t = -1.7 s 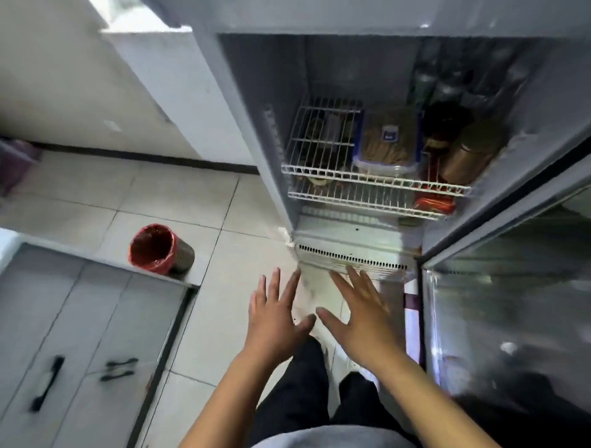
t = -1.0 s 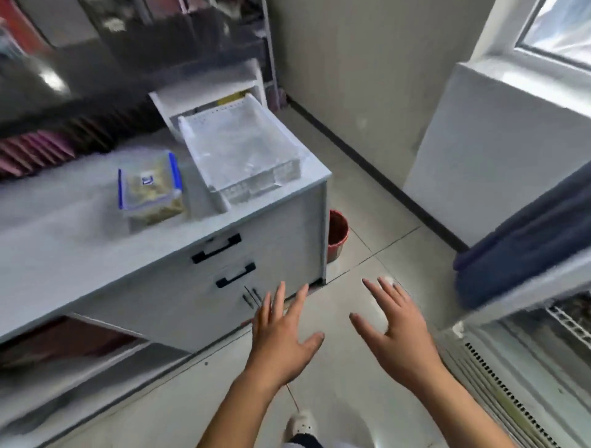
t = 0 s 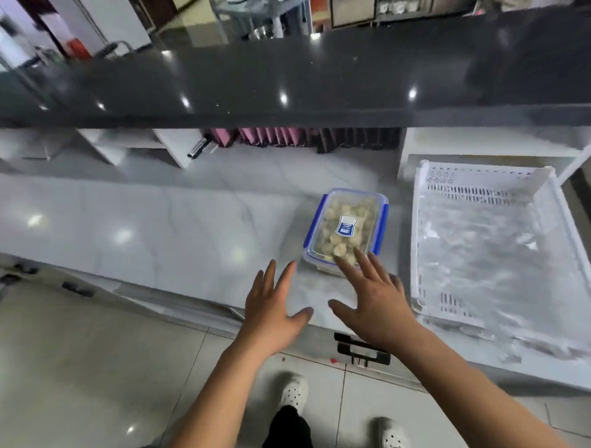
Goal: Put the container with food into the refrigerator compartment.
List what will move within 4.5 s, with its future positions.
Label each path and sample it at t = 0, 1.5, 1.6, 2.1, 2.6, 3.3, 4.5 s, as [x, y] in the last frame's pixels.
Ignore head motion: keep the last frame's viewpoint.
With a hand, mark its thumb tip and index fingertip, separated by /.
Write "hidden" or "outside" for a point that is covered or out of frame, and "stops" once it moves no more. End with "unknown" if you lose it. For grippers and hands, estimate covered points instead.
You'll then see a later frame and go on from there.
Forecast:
clear blue-clip container of round food pieces: [346, 231] [306, 287] [309, 281] [427, 276] outside hidden hidden
left hand: [310, 304]/[292, 257] [263, 290]/[273, 259] [263, 289]/[272, 254] [342, 293]/[365, 241] [346, 420]/[410, 398] unknown
right hand: [329, 297]/[336, 252] [295, 320]/[328, 293] [298, 317]/[337, 289] [422, 353]/[506, 321] outside unknown

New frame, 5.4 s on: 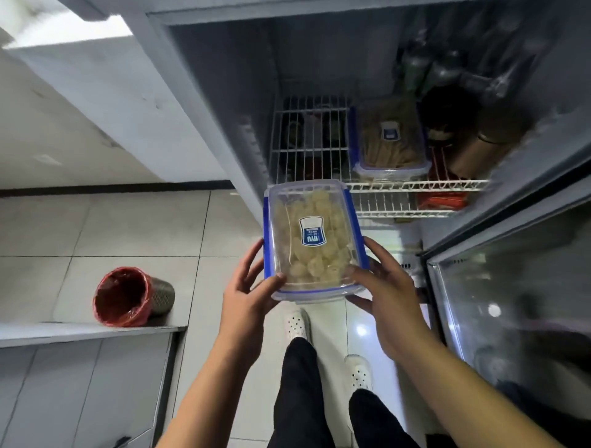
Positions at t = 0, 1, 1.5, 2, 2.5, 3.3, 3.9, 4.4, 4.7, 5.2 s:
clear blue-clip container of round food pieces: [313, 238] [310, 166] [313, 146] [312, 135] [313, 140] stops
glass refrigerator door: [522, 309] [522, 309] [522, 309] [522, 309] [522, 309] [522, 309] [522, 309] [522, 309] [522, 309] outside
left hand: [287, 279]/[267, 241] [299, 223]/[314, 190] [298, 189]/[320, 158] [307, 182]/[327, 139] [309, 202]/[322, 163] [329, 199]/[336, 155] [368, 248]/[367, 189] outside unknown
right hand: [348, 271]/[358, 236] [336, 198]/[348, 181] [378, 196]/[391, 149] [377, 207]/[387, 152] [381, 211]/[387, 155] [386, 213]/[381, 159] [415, 249]/[426, 196] outside unknown

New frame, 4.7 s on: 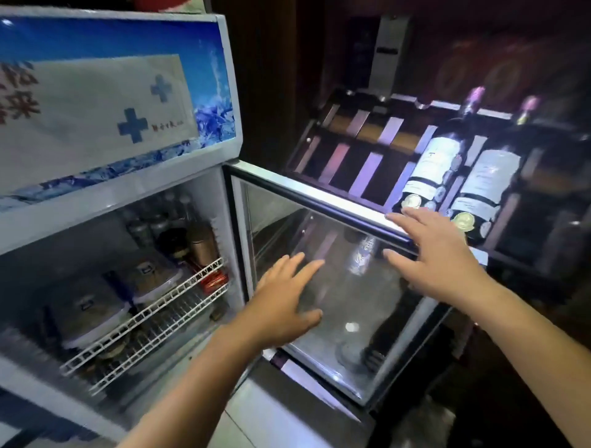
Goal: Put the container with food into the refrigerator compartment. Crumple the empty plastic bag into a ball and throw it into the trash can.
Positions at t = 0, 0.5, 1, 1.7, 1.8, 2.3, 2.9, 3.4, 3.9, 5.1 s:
glass refrigerator door: [337, 286] [338, 301] [335, 335] [235, 345] [219, 347] [147, 313] [96, 289] [82, 289] [82, 289] hidden
left hand: [322, 309]/[322, 255] [353, 315]/[356, 252] [355, 283]/[369, 264] [215, 343]/[215, 327] [189, 354]/[188, 323] [88, 408]/[60, 343] [23, 364]/outside [23, 358]/outside outside unknown
right hand: [386, 250]/[386, 220] [415, 270]/[415, 241] [402, 331]/[375, 295] [236, 313]/[194, 277] [210, 308]/[167, 277] [139, 313]/[95, 255] [150, 281]/[123, 236] [140, 299]/[114, 264] [62, 415]/[31, 410] unknown

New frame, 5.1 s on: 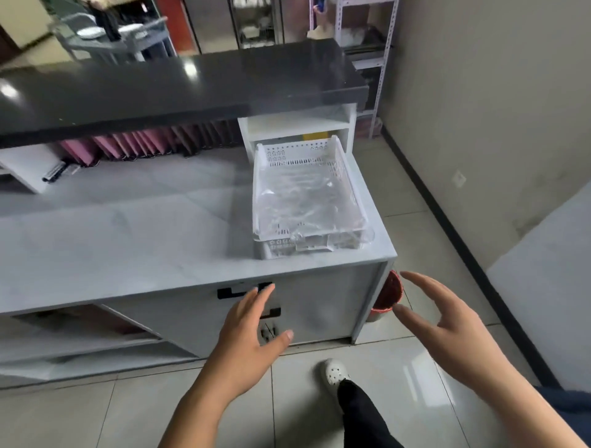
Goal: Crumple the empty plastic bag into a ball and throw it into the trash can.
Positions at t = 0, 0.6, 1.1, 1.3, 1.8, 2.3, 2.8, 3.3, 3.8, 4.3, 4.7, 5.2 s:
clear plastic bag: [309, 205] [309, 205] [304, 202] [309, 195] [320, 196] [316, 202] [313, 189] [305, 148] [171, 98] [177, 205] [157, 214] [166, 232]
left hand: [290, 328]/[274, 280] [287, 214]/[263, 204] [262, 227]/[262, 227] [273, 213]/[273, 210] [293, 218]/[292, 219] [296, 249]/[293, 204] [297, 237]/[300, 191] [283, 174]/[278, 147] [140, 92]/[141, 89] [149, 234]/[162, 230] [122, 235]/[127, 214] [142, 218]/[148, 209]
right hand: [396, 305]/[399, 270] [325, 216]/[334, 208] [334, 231]/[338, 231] [343, 212]/[345, 212] [381, 225]/[379, 224] [365, 248]/[357, 199] [358, 188]/[345, 183] [316, 105]/[312, 116] [202, 82]/[189, 74] [199, 244]/[197, 242] [191, 228]/[180, 208] [164, 211]/[178, 195]

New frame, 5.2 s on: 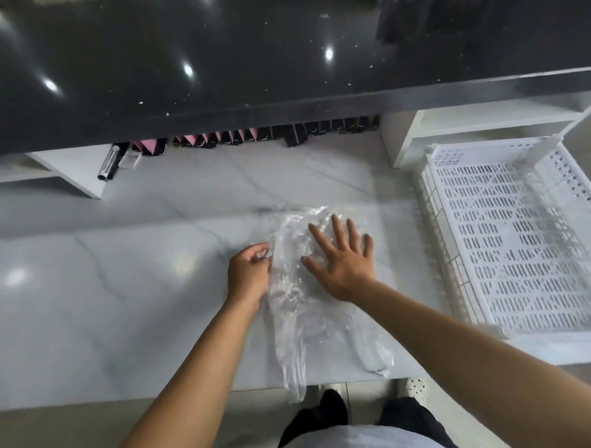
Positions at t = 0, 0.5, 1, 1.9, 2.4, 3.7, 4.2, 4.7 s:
clear plastic bag: [314, 291] [306, 295] [338, 295] [334, 326] [451, 436] outside outside [579, 291]
left hand: [266, 258]/[271, 243] [280, 271]/[259, 228] [337, 283]/[345, 237] [318, 312]/[326, 293] [438, 374]/[441, 376] outside outside [574, 308]/[563, 299]
right hand: [305, 255]/[312, 223] [306, 269]/[300, 242] [353, 244]/[354, 225] [362, 343]/[365, 319] [465, 416]/[472, 370] outside outside outside

